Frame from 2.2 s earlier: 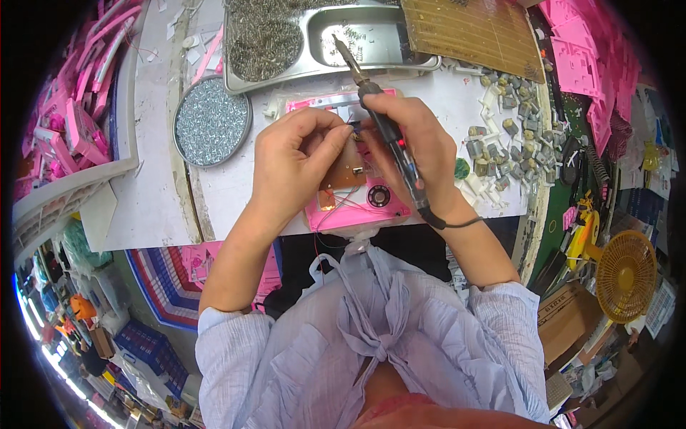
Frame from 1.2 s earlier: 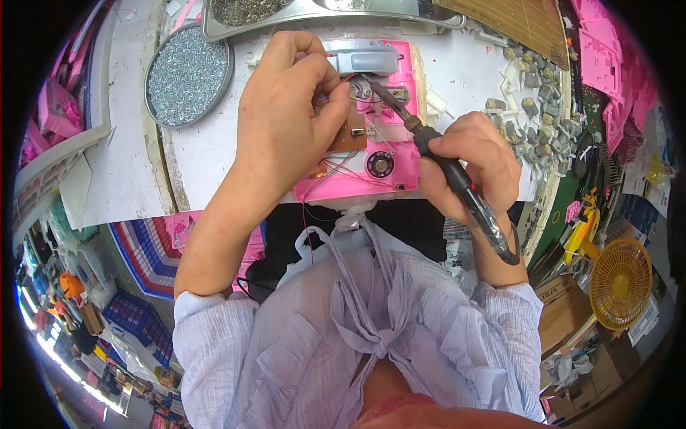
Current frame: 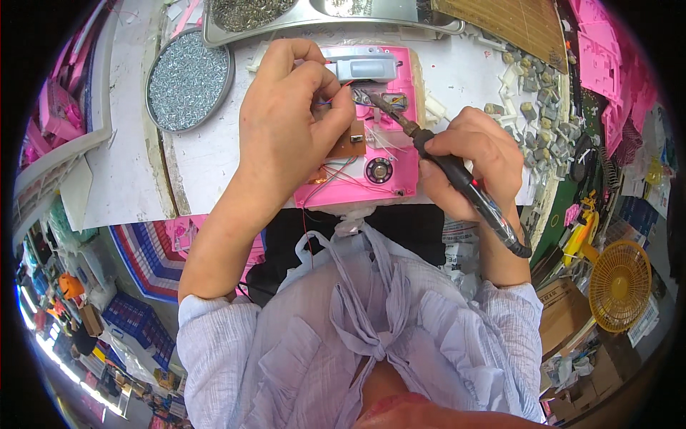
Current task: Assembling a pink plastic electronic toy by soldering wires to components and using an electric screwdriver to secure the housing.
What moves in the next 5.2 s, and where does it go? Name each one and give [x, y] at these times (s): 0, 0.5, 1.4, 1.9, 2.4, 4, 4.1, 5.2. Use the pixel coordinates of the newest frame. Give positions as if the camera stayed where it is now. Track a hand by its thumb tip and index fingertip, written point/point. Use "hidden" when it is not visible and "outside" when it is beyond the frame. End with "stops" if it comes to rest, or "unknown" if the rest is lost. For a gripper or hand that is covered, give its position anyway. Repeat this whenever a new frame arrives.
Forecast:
black soldering iron: [445, 163] [440, 154] [465, 167] [486, 168] [425, 104] [487, 214] [488, 214] [468, 206]
thin speaker wires: [342, 177] [342, 177] [342, 177] [362, 148] [382, 121] [375, 151] stops
left hand: [341, 90]/[328, 92] [345, 92]/[328, 90] [342, 88]/[327, 87] [370, 155]/[380, 141] [373, 131]/[372, 123] [362, 159]/[370, 150] [362, 159]/[370, 150] [354, 167]/[368, 154]
right hand: [421, 160]/[433, 143] [420, 147]/[429, 132] [439, 164]/[460, 145] [464, 162]/[486, 145] [399, 125]/[416, 82] [466, 213]/[480, 194] [468, 213]/[482, 195] [446, 204]/[453, 185]

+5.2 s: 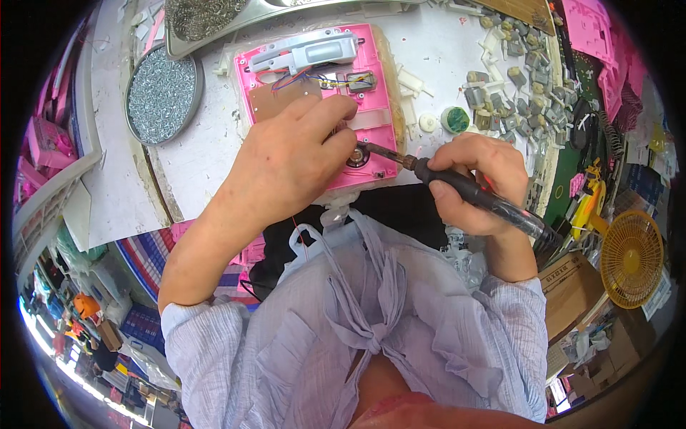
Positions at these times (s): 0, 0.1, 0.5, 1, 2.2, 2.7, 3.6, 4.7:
black soldering iron: [456, 182] [457, 182] [501, 189] [572, 210] hidden hidden hidden hidden
thin speaker wires: [353, 137] [354, 137] [350, 131] hidden [325, 166] stops
left hand: [333, 154]/[343, 139] [333, 153]/[343, 137] [333, 153]/[342, 139] [301, 159]/[326, 136] [322, 157]/[335, 133] [344, 99]/[350, 74] [353, 59]/[356, 45] [351, 56]/[364, 34]
right hand: [431, 183]/[435, 161] [434, 182]/[437, 160] [481, 187]/[489, 159] [566, 201]/[575, 186] [372, 81]/[389, 77] [380, 81]/[393, 78] [425, 54]/[427, 44] unknown

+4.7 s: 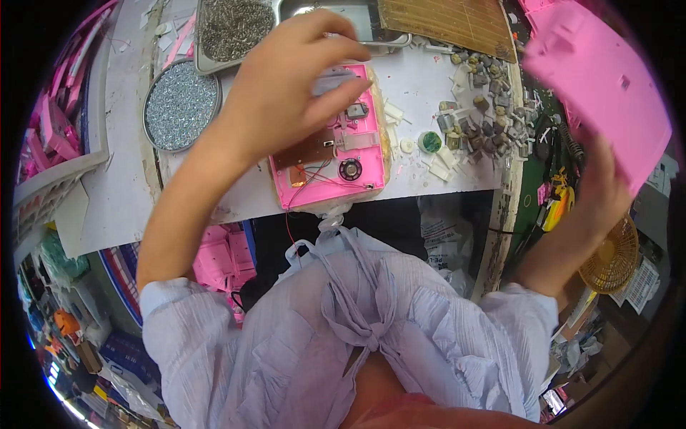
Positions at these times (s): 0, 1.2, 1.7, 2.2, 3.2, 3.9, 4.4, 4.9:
pink plastic back cover: [600, 91] [323, 134] [322, 131] [328, 130] [328, 120] [325, 131] stops
left hand: [355, 89]/[365, 73] [291, 159]/[266, 110] [293, 173]/[267, 122] [296, 200]/[272, 119] [296, 204]/[280, 162] [187, 121]/[181, 120] [175, 112]/[171, 113] [179, 98]/[176, 109]
right hand: [595, 119]/[605, 102] [371, 158]/[366, 115] [364, 163]/[352, 119] [374, 166]/[354, 123] [308, 193]/[285, 177] [249, 125]/[237, 109] [189, 84]/[194, 75] [177, 71]/[183, 64]

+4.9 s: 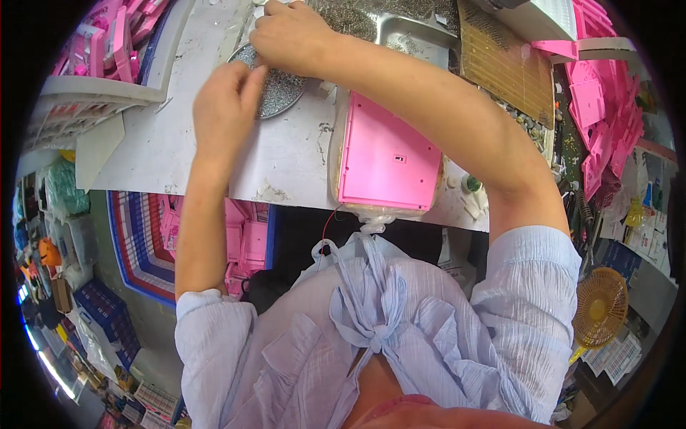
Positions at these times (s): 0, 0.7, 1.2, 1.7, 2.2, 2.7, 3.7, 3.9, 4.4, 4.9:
left hand: [263, 73]/[254, 82] [363, 103]/[347, 99] [405, 200]/[415, 210] [408, 152]/[411, 157] [413, 147]/[415, 140] [369, 103]/[373, 96] [250, 77]/[245, 77] [248, 66]/[243, 67] [249, 65]/[239, 66] [395, 192]/[390, 186]
right hand: [263, 47]/[268, 43] [444, 91]/[450, 100] [401, 216]/[421, 201] [427, 128]/[431, 128] [423, 100]/[431, 96] [454, 83]/[461, 82] [328, 73]/[324, 57] [429, 176]/[434, 170] [437, 194]/[427, 179] outside

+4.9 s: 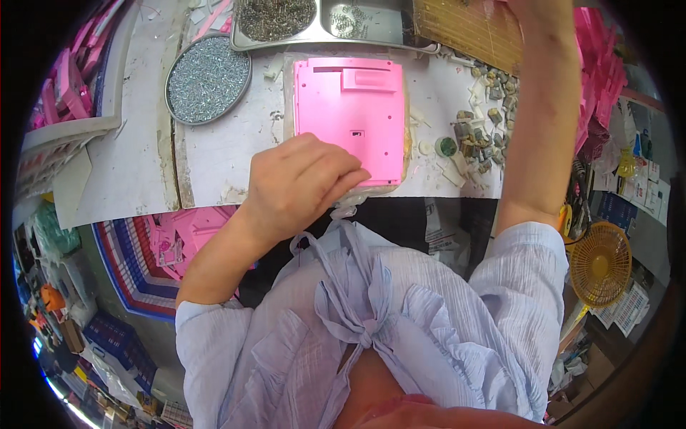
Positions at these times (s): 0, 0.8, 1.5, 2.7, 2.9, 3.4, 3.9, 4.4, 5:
grey electric screwdriver: hidden [561, 190] [541, 223] [525, 149] [527, 134] [505, 31] [511, 85] outside outside
left hand: [358, 171]/[349, 165] [360, 186]/[349, 175] [314, 145]/[320, 129] [344, 158]/[341, 151] [343, 160]/[339, 154] [353, 160]/[346, 155] [343, 153]/[336, 143] [318, 146]/[307, 144] [332, 156]/[321, 157]

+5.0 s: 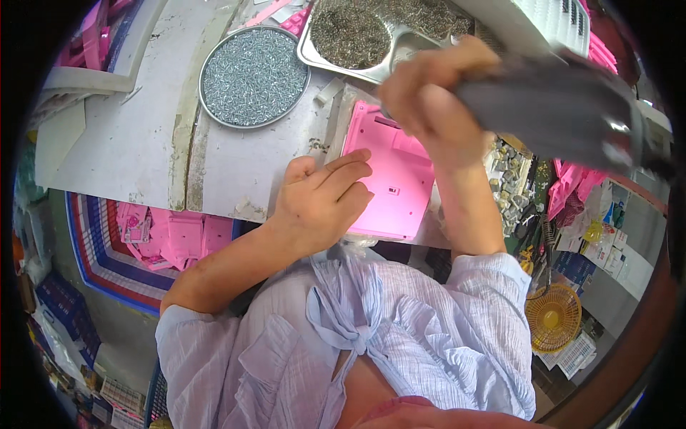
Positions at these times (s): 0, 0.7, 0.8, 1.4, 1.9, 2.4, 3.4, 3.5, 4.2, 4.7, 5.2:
grey electric screwdriver: [536, 105] [550, 231] [544, 244] [528, 260] [492, 255] [459, 262] [489, 327] [491, 326] [427, 333] [511, 104] [510, 99]
left hand: [361, 198]/[353, 198] [356, 186]/[361, 177] [355, 186]/[361, 177] [354, 190]/[350, 180] [269, 91]/[263, 81] [271, 92]/[261, 86] [345, 241]/[341, 238] [345, 241]/[340, 238] [333, 231]/[360, 166] [331, 213]/[375, 183] [329, 210]/[374, 182]
right hand: [424, 97]/[438, 96] [531, 262]/[523, 193] [518, 282]/[511, 215] [516, 280]/[501, 221] [407, 259]/[410, 199] [337, 233]/[352, 220] [453, 348]/[453, 296] [452, 347]/[451, 296] [336, 292]/[348, 275] [429, 86]/[424, 72] [403, 85]/[399, 67]

